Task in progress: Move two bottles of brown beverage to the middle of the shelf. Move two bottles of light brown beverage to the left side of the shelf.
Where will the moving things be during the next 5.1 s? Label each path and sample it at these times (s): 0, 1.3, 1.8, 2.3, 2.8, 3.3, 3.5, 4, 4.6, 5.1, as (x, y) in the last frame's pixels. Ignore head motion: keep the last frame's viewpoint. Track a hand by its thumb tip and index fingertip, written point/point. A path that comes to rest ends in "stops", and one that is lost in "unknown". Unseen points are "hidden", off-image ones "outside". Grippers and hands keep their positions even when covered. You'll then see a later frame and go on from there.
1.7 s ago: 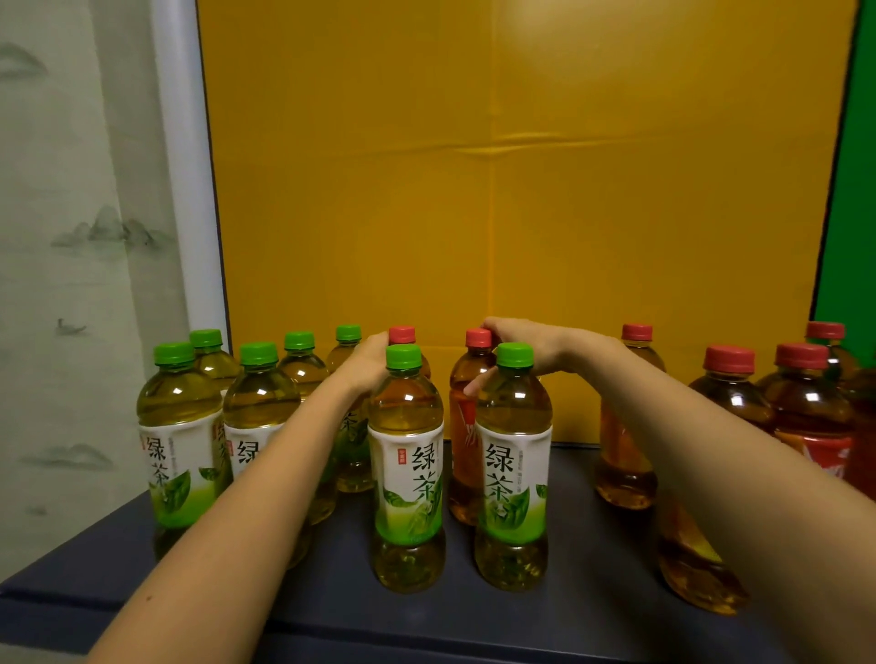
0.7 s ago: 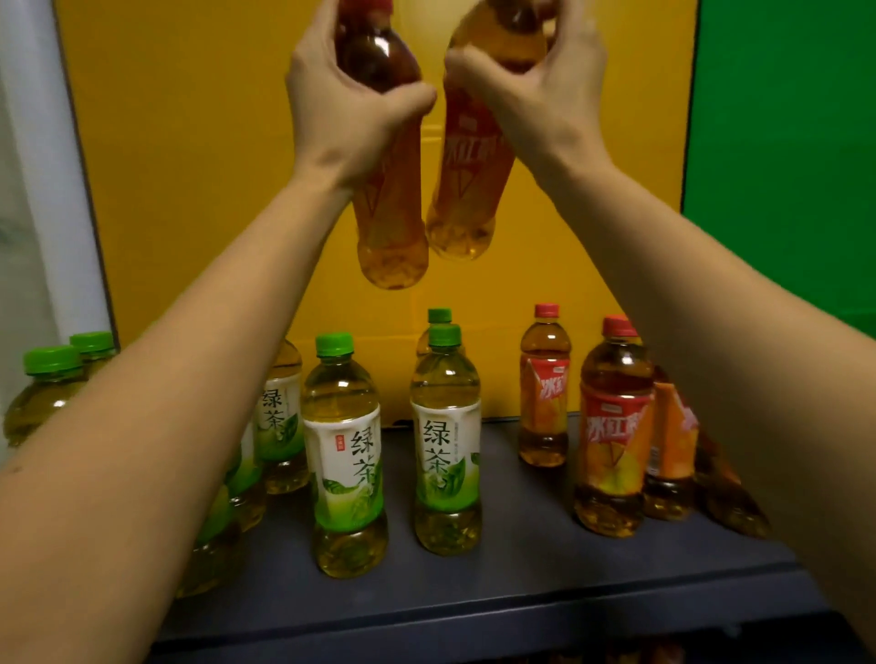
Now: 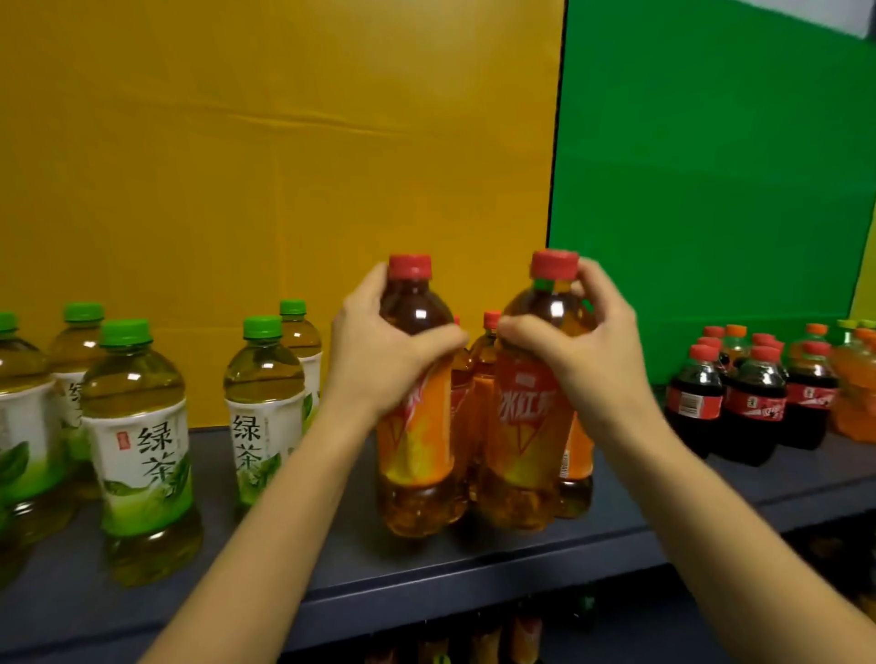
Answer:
red-capped iced tea bottle: (415, 397) (410, 416) stops
red-capped iced tea bottle: (534, 393) (472, 420) stops
green tea bottle: (266, 424) (266, 424) (266, 424) (286, 420) (329, 399) (337, 390) (334, 387) (322, 388) (301, 338) (301, 338)
green tea bottle: (300, 363) (300, 363) (300, 363) (300, 363) (293, 379) (268, 390) (262, 393) (261, 393) (258, 347) (258, 347)
green tea bottle: (140, 452) (140, 452) (140, 452) (140, 452) (140, 452) (140, 452) (140, 452) (140, 452) (140, 452) (119, 443)
green tea bottle: (20, 431) (20, 431) (20, 431) (20, 431) (20, 431) (20, 431) (20, 431) (20, 431) (20, 431) outside
left hand: (475, 331)/(432, 293) (401, 390)/(387, 359) (240, 433)/(228, 393) (263, 404)/(231, 377) (317, 413)/(289, 381) (300, 428)/(262, 405) (292, 433)/(255, 406) (285, 434)/(237, 400) (125, 491)/(122, 485) outside
right hand: (501, 323)/(528, 267) (459, 361)/(488, 311) (240, 429)/(294, 376) (249, 443)/(305, 400) (299, 412)/(348, 385) (312, 404)/(356, 382) (311, 400)/(350, 381) (296, 404)/(334, 384) (149, 458)/(161, 396) (69, 513)/(105, 438)

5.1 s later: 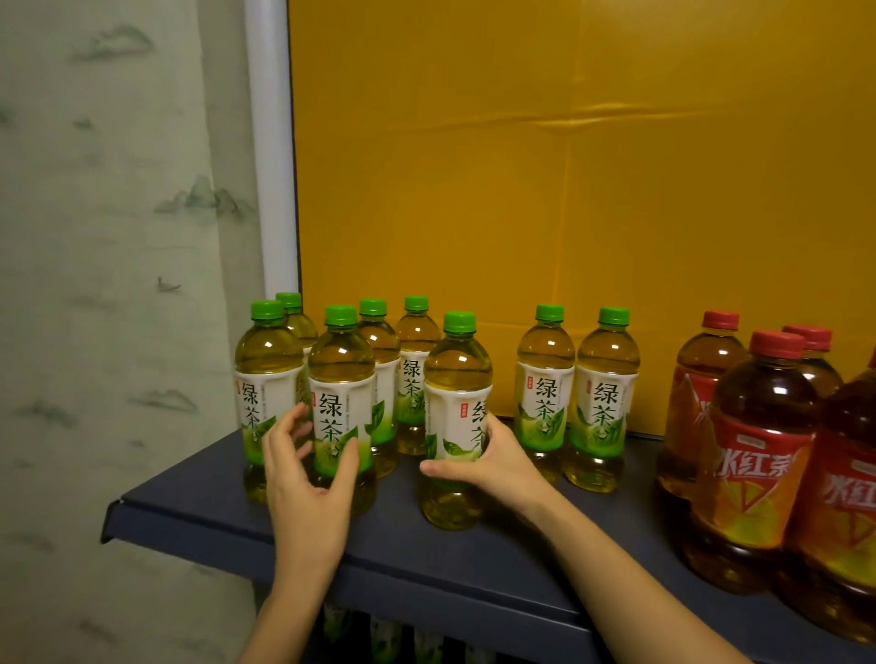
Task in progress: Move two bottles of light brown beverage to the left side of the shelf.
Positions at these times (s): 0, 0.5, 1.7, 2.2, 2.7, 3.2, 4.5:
green tea bottle: (456, 419) (513, 417) (618, 425) stops
green tea bottle: (342, 408) (343, 406) (535, 416) stops
green tea bottle: (379, 386) (379, 386) (379, 386) (379, 386) (379, 386) (373, 385) (395, 377)
green tea bottle: (416, 375) (416, 375) (416, 375) (416, 375) (416, 375) (412, 373) (466, 384)
left hand: (354, 440)/(309, 400) (375, 455)/(325, 410) (570, 439)/(518, 409) (566, 427)/(533, 405) (403, 416)/(379, 367) (400, 437)/(352, 385) (425, 419)/(395, 391)
right hand: (421, 467)/(439, 411) (460, 446)/(501, 403) (583, 437)/(633, 413) (585, 436)/(626, 408) (514, 432)/(510, 395) (394, 416)/(437, 374) (452, 424)/(499, 394)

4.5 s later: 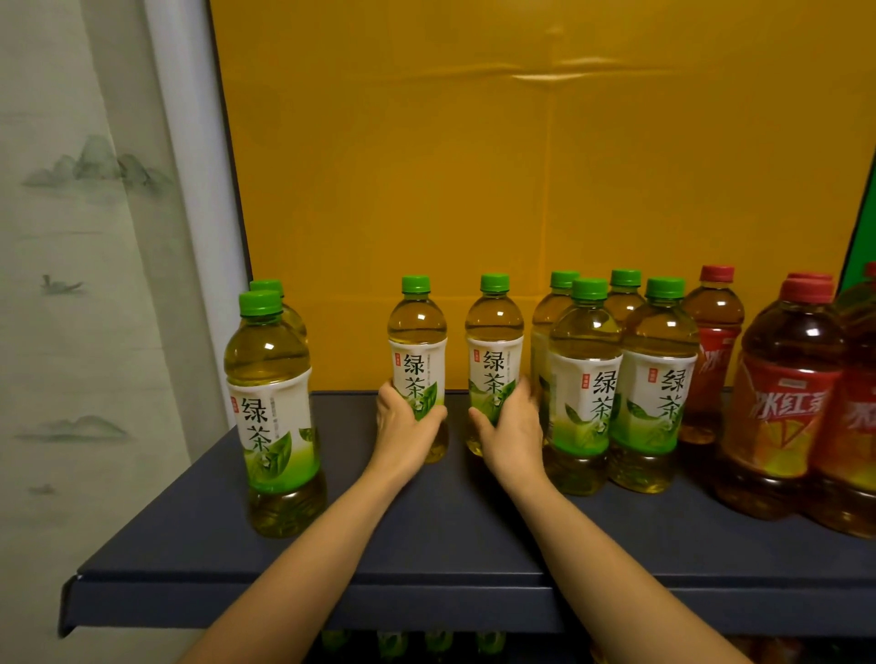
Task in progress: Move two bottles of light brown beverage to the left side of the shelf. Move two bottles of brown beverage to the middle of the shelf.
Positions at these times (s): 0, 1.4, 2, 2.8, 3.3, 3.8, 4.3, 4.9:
green tea bottle: (494, 364) (495, 307) stops
green tea bottle: (272, 412) (274, 412) (437, 390) (493, 388) (501, 387) stops
green tea bottle: (285, 322) (285, 322) (275, 378) (333, 395) (419, 389) (434, 387) stops
left hand: (442, 407)/(398, 381) (208, 453)/(214, 453) (315, 422)/(275, 376) (370, 441)/(335, 393) (453, 430)/(403, 393) (473, 432)/(416, 388) (452, 417)/(404, 356) outside
right hand: (472, 407)/(513, 369) (221, 484)/(301, 408) (395, 451)/(451, 381) (455, 442)/(513, 380) (466, 437)/(530, 382) (470, 437)/(533, 378) (501, 450)/(538, 384) outside

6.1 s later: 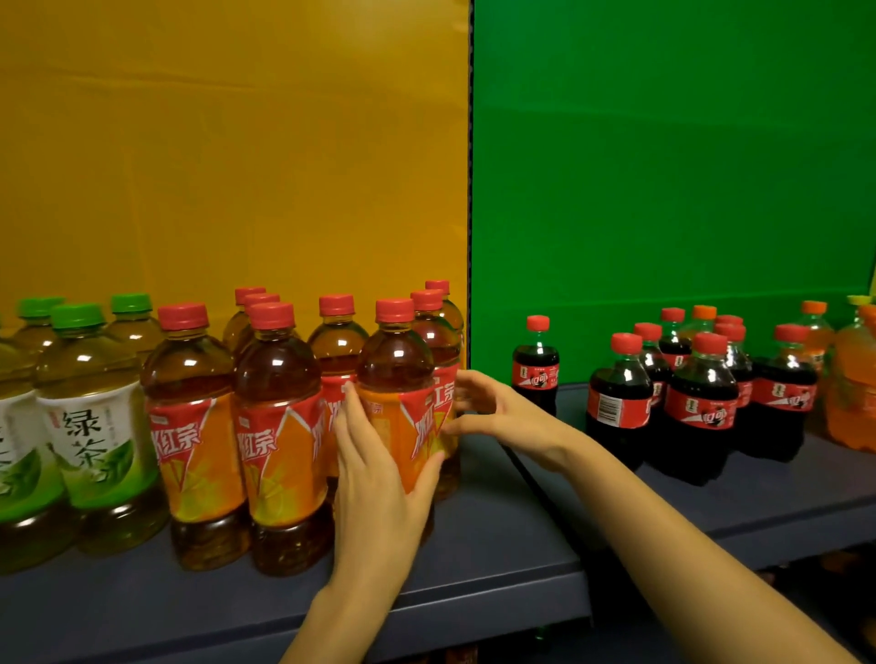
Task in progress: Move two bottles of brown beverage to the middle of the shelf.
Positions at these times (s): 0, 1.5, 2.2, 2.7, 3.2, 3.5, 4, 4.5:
red-capped iced tea bottle: (337, 376) (337, 376) (337, 376) (337, 376) (337, 376) (337, 376) (357, 398) (354, 397)
red-capped iced tea bottle: (442, 315) (478, 372) (476, 373) (479, 317) stops
red-capped iced tea bottle: (435, 383) (453, 379) (442, 375) (487, 380) stops
red-capped iced tea bottle: (397, 418) (397, 418) (397, 418) (397, 418) (393, 424) (428, 412) (496, 394) (504, 394)
left hand: (449, 450)/(354, 373) (465, 431)/(399, 394) (451, 411)/(390, 386) (485, 470)/(459, 431) (368, 498)/(363, 472) (403, 483)/(335, 439) (413, 468)/(331, 434) (402, 440)/(312, 423)
right hand: (440, 426)/(433, 378) (465, 405)/(479, 363) (462, 407)/(484, 360) (485, 386)/(493, 346) (376, 493)/(378, 424) (411, 472)/(424, 411) (474, 445)/(489, 400) (478, 444)/(502, 401)

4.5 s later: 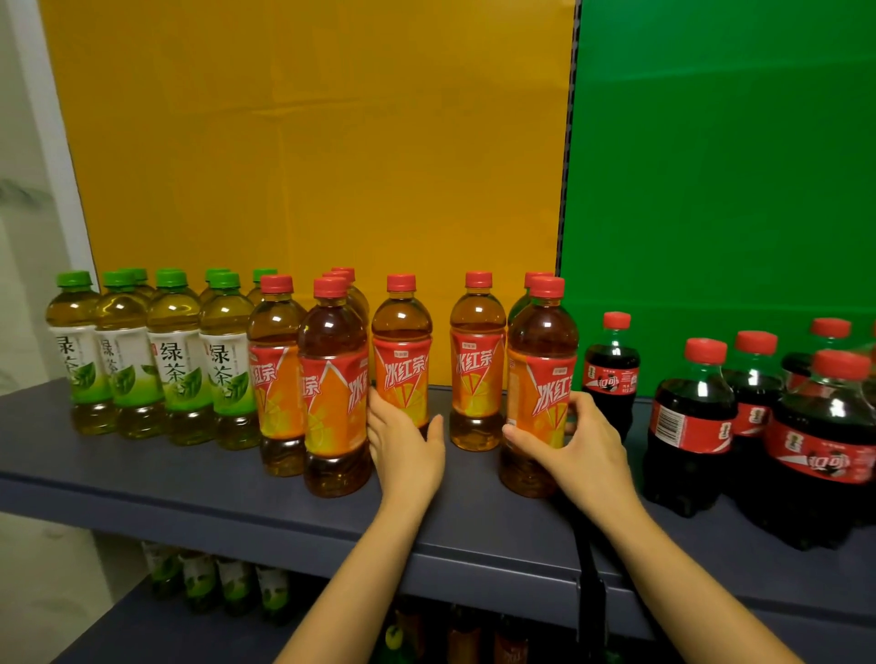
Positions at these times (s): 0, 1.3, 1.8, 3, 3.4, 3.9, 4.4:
red-capped iced tea bottle: (334, 387) (334, 387) (334, 387) (393, 366) (404, 362) (412, 361) (415, 357)
red-capped iced tea bottle: hidden hidden hidden (303, 353) (303, 353) (345, 357) (363, 360)
red-capped iced tea bottle: (401, 367) (473, 384) (461, 388) stops
left hand: (439, 413)/(365, 382) (488, 436)/(460, 386) (337, 413)/(338, 411) (294, 404)/(230, 346) (319, 414)/(313, 363) (365, 398)/(324, 371) (377, 410)/(344, 372)
right hand: (500, 429)/(545, 395) (503, 432)/(549, 398) (466, 398)/(480, 351) (360, 387)/(422, 354) (369, 384)/(438, 357) (387, 402)/(443, 372) (394, 395)/(450, 371)

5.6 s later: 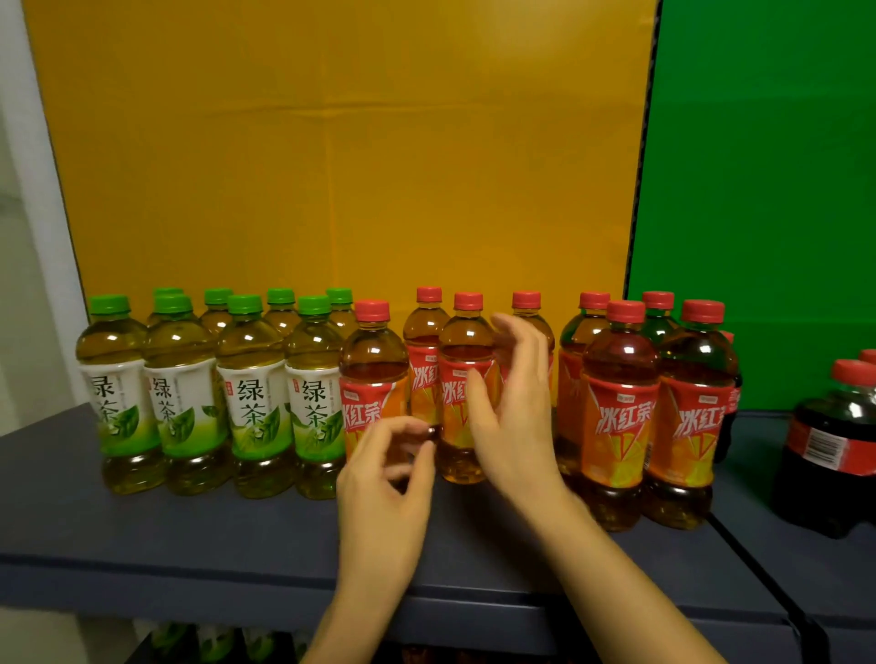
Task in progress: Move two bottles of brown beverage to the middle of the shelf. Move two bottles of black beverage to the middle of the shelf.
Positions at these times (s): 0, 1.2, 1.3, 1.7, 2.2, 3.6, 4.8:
red-capped iced tea bottle: (374, 404) (377, 413) (375, 412) (373, 409) (388, 417) (461, 405) (525, 412)
red-capped iced tea bottle: (424, 363) (419, 335) (416, 311) (432, 172) (516, 371) (529, 409) (585, 412)
left hand: (431, 438)/(433, 426) (411, 444)/(351, 395) (410, 441)/(348, 394) (407, 439)/(350, 396) (420, 448)/(371, 398) (485, 445)/(443, 388) (756, 483)/(776, 487)
right hand: (470, 363)/(488, 310) (395, 305)/(412, 279) (390, 270)/(415, 247) (399, 103)/(445, 81) (483, 307)/(507, 278) (499, 439)/(567, 387) (860, 480)/outside

